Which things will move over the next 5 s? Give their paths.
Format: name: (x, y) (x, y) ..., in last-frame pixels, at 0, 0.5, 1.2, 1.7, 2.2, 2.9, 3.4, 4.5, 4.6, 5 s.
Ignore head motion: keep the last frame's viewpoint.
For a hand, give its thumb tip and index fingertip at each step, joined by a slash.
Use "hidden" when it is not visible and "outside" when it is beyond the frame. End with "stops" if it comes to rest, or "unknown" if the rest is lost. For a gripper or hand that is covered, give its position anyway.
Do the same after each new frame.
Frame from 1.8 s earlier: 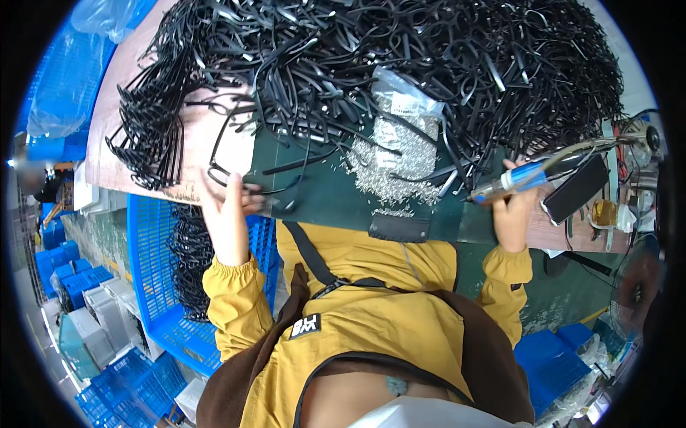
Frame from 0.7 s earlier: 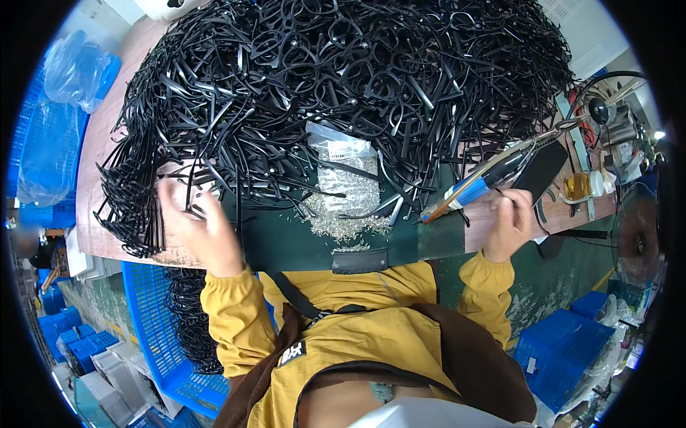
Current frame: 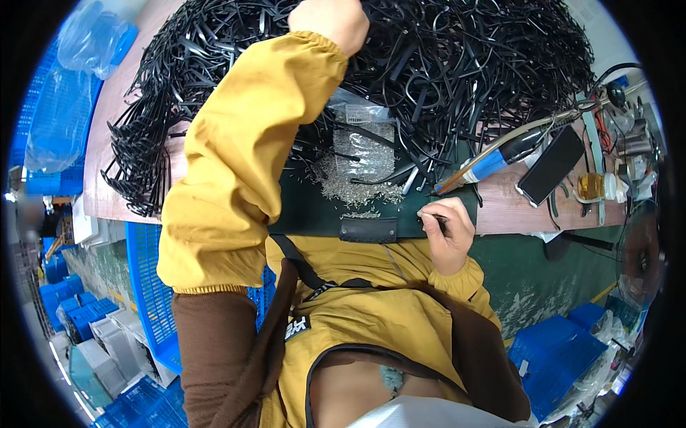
blue and black electric screwdriver: (489, 165) (489, 165) (489, 165) (489, 165) (489, 165) (489, 165) (493, 164) (418, 187) (413, 185) (442, 166)
black glasses frame front: (348, 21) (348, 248) (362, 270) (319, 241) (327, 235) (332, 249) (360, 275) stops
black glasses temple arm: (437, 218) (422, 220) (395, 209) (301, 202) (339, 228) (346, 260) (378, 281) (374, 285) stops
black glasses temple arm: hidden hidden hidden (342, 180) (421, 214) (407, 231) (406, 246) (400, 251) (397, 249) (401, 254)
left hand: outside (349, 246)/(377, 219) (371, 249)/(390, 251) (314, 213)/(331, 215) (332, 220)/(320, 208) (347, 241)/(338, 225) (360, 269)/(374, 248) stops
right hand: (422, 214)/(425, 208) (402, 218)/(399, 210) (383, 213)/(383, 212) (351, 169)/(329, 164) (390, 225)/(394, 221) (385, 225)/(387, 219) (509, 163)/(505, 137) (448, 192)/(413, 175) (442, 184)/(409, 176) (473, 157)/(440, 144)

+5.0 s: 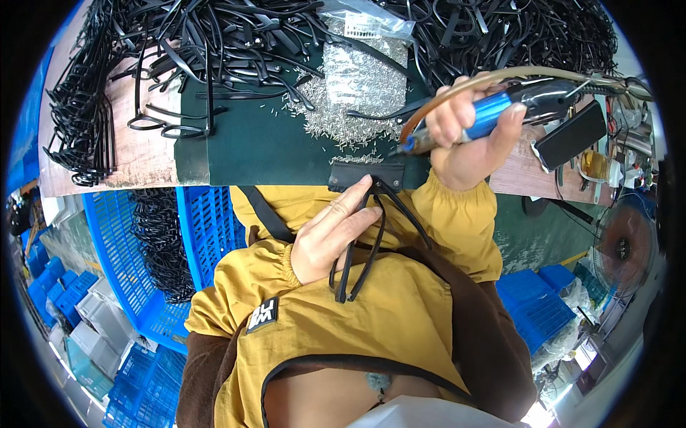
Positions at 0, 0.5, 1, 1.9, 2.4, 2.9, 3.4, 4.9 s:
blue and black electric screwdriver: (491, 113) (502, 128) (520, 148) (505, 147) (472, 175) (533, 141) (531, 133) (531, 133)
black glasses frame front: (352, 241) (306, 202) (356, 237) (363, 240) (358, 242) (156, 223) (172, 122) hidden
black glasses temple arm: (372, 251) (319, 187) (377, 264) (286, 252) (279, 250) (153, 162) (136, 90) hidden
black glasses temple arm: (408, 214) (406, 232) (402, 147) (328, 158) (330, 152) hidden hidden hidden
left hand: (357, 231)/(371, 209) (322, 174)/(348, 173) (368, 201)/(390, 222) (375, 199)/(393, 200) (375, 197)/(397, 204) (149, 212)/(154, 208) (188, 105)/(195, 98) unknown
right hand: (528, 112)/(484, 83) (525, 136)/(505, 107) (384, 167)/(384, 161) (539, 161)/(494, 108) (472, 183)/(460, 150) (547, 127)/(534, 116) (477, 124)/(485, 102) (537, 181)/(559, 166)

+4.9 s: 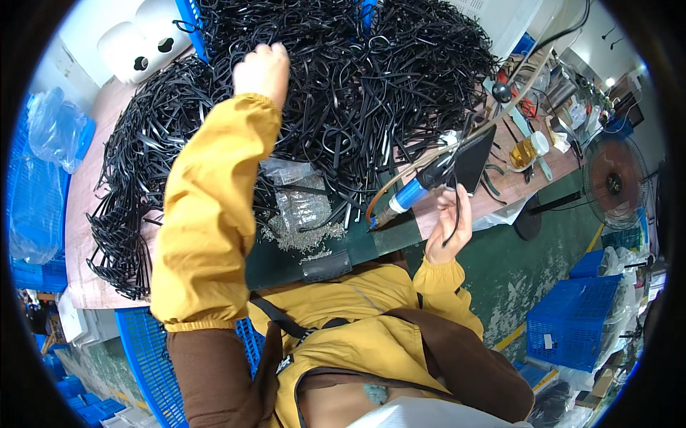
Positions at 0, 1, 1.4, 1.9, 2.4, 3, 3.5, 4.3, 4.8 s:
blue and black electric screwdriver: (412, 194) (412, 194) (412, 194) (412, 194) (412, 194) (412, 194) (412, 194) (412, 194) (371, 201)
black glasses frame front: (268, 51) (329, 301) (328, 303) (312, 303) (283, 288) (303, 295) (317, 298) (327, 304) (331, 301)
black glasses temple arm: (457, 214) (352, 235) (345, 234) (310, 268) (254, 243) (329, 296) (330, 297) (338, 309) (343, 306)
black glasses temple arm: hidden hidden hidden hidden (306, 215) (364, 234) (363, 242) (366, 281) (370, 278)
left hand: (270, 68)/(267, 60) (327, 284)/(346, 280) (325, 285)/(346, 281) (308, 278)/(322, 276) (270, 267)/(283, 266) (319, 291)/(299, 284) (333, 288)/(320, 286) (324, 292)/(329, 275) (330, 291)/(336, 273)
right hand: (447, 208)/(461, 186) (336, 248)/(337, 242) (331, 248)/(332, 242) (314, 254)/(301, 238) (318, 215)/(302, 212) (346, 244)/(343, 241) (340, 251)/(340, 251) (426, 185)/(436, 163) (371, 196)/(359, 185)

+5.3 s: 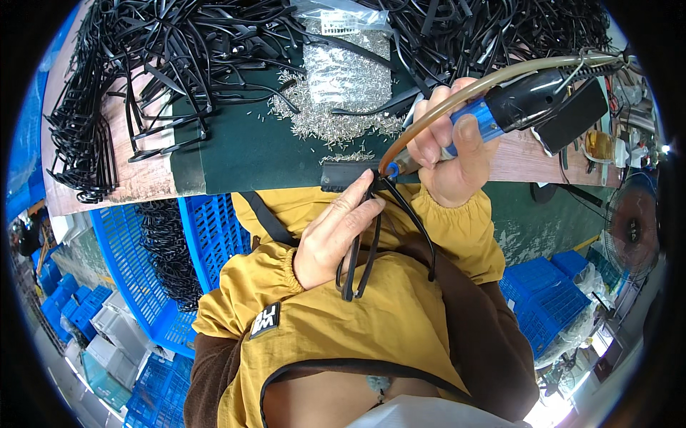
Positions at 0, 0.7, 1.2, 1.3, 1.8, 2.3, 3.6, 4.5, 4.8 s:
blue and black electric screwdriver: (477, 122) (481, 127) (494, 98) (488, 95) (469, 129) (471, 125) (504, 124) (502, 116) (481, 144)
black glasses temple arm: (371, 255) (371, 254) (372, 256) (373, 256) (379, 259) (371, 255) (377, 248) (323, 238) (293, 249)
black glasses temple arm: (417, 221) (414, 217) (416, 213) (415, 213) (413, 211) (407, 207) (393, 168) (343, 132) (328, 145)
left hand: (359, 223)/(374, 201) (357, 223)/(375, 201) (351, 223)/(374, 201) (351, 223)/(375, 201) (361, 223)/(381, 204) (359, 222)/(376, 202) (360, 196)/(387, 226) (373, 196)/(394, 199) (373, 198)/(390, 201)
right hand: (474, 124)/(449, 87) (460, 120)/(462, 79) (474, 74)/(477, 65) (463, 73)/(469, 69) (433, 123)/(439, 95) (428, 111)/(445, 101) (384, 172)/(380, 161) (524, 127)/(527, 93) (520, 158)/(477, 104)

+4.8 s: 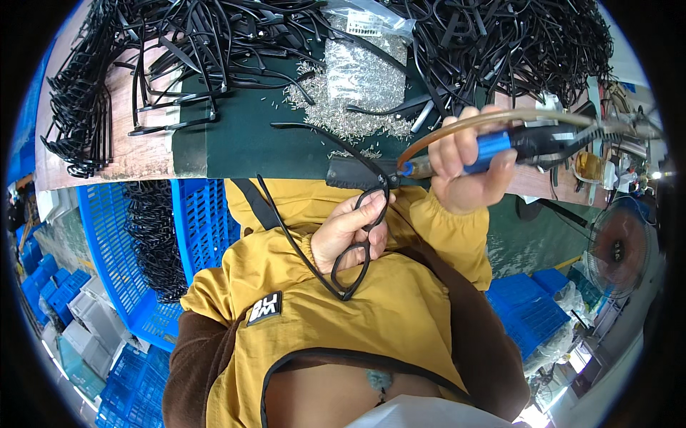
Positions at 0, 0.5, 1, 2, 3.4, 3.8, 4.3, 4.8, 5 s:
blue and black electric screwdriver: (490, 150) (483, 172) (502, 158) (483, 170) (497, 145) (534, 120) (531, 126) stops
black glasses frame front: (362, 238) (361, 239) (360, 239) (360, 239) (315, 181) (153, 229) (147, 89) hidden hidden
black glasses temple arm: (292, 241) (291, 240) (291, 237) (294, 238) (344, 219) (170, 200) hidden hidden hidden
black glasses temple arm: (337, 140) (337, 139) (344, 132) (343, 128) (354, 199) (254, 173) hidden hidden hidden
left hand: (376, 196)/(391, 201) (376, 194)/(394, 199) (381, 195)/(397, 199) (382, 198)/(393, 206) (342, 176)/(340, 149) (166, 211)/(158, 209) (163, 93)/(140, 70) outside outside
right hand: (522, 166)/(487, 115) (496, 186)/(487, 135) (532, 164)/(509, 119) (496, 184)/(481, 147) (515, 139)/(487, 118) (547, 104)/(535, 99) (506, 111)/(509, 89) (482, 102)/(499, 84) (505, 100)/(501, 85)

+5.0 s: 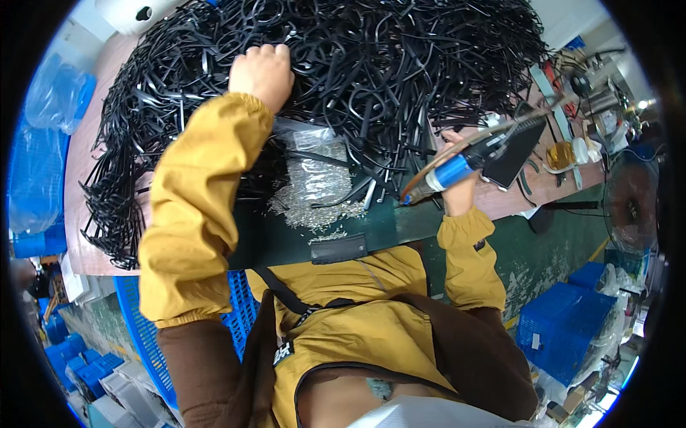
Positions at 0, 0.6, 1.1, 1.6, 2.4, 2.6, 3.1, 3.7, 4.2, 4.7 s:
black glasses frame front: (270, 51) (216, 81) (309, 171) (239, 109) (340, 293) (328, 292) (293, 273) (302, 277) (317, 288) (337, 293)
black glasses temple arm: hidden (467, 200) (442, 242) (495, 232) (353, 217) (336, 223) (262, 218) (299, 270) (316, 291) (352, 302)
black glasses temple arm: hidden hidden hidden hidden hidden hidden hidden (379, 218) (380, 228) (382, 262)
left hand: (280, 67)/(273, 53) (233, 90)/(226, 68) (278, 172)/(280, 160) (265, 113)/(277, 120) (343, 260)/(360, 266) (331, 258)/(350, 265) (279, 238)/(298, 243) (320, 275)/(292, 258) (339, 280)/(314, 273) (338, 284)/(343, 269)
right hand: (449, 144)/(444, 131) (465, 172)/(465, 156) (453, 232)/(449, 214) (479, 219)/(470, 210) (342, 232)/(342, 227) (335, 237)/(328, 225) (304, 194)/(314, 188) (353, 236)/(353, 228) (353, 240)/(351, 234) (378, 252)/(363, 243)

